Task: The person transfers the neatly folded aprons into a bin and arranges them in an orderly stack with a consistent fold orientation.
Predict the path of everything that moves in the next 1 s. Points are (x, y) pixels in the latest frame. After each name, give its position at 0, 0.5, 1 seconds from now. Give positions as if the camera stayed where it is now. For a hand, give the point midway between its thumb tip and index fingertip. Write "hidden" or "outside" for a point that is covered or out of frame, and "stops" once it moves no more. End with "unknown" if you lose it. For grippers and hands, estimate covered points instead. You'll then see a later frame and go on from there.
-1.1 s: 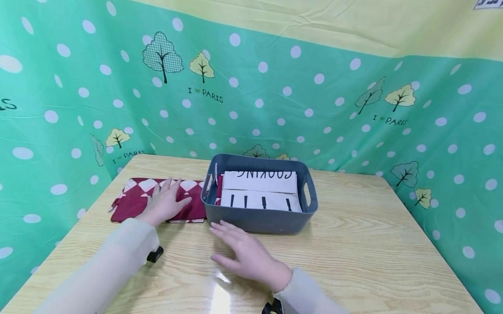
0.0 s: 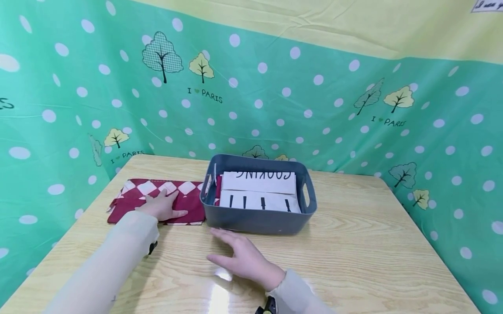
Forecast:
right hand: (204, 244) (210, 238) (216, 235)

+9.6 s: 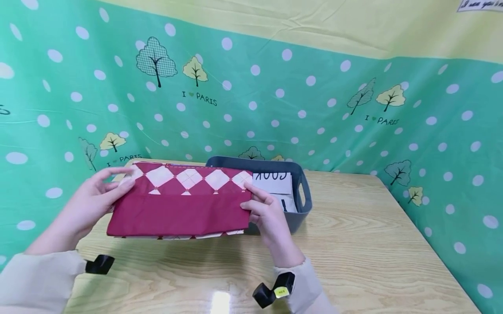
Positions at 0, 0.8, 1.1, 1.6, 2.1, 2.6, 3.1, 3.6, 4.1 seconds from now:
folded maroon apron with white diamonds: (184, 200) (203, 196) (210, 196) (221, 198) (234, 199) (245, 198) (252, 192) (254, 182) (254, 176)
left hand: (129, 178) (150, 180) (157, 179) (170, 179) (185, 181) (197, 180) (205, 176) (204, 165) (204, 161)
right hand: (240, 194) (259, 188) (265, 187) (274, 190) (285, 193) (295, 193) (302, 186) (303, 177) (302, 172)

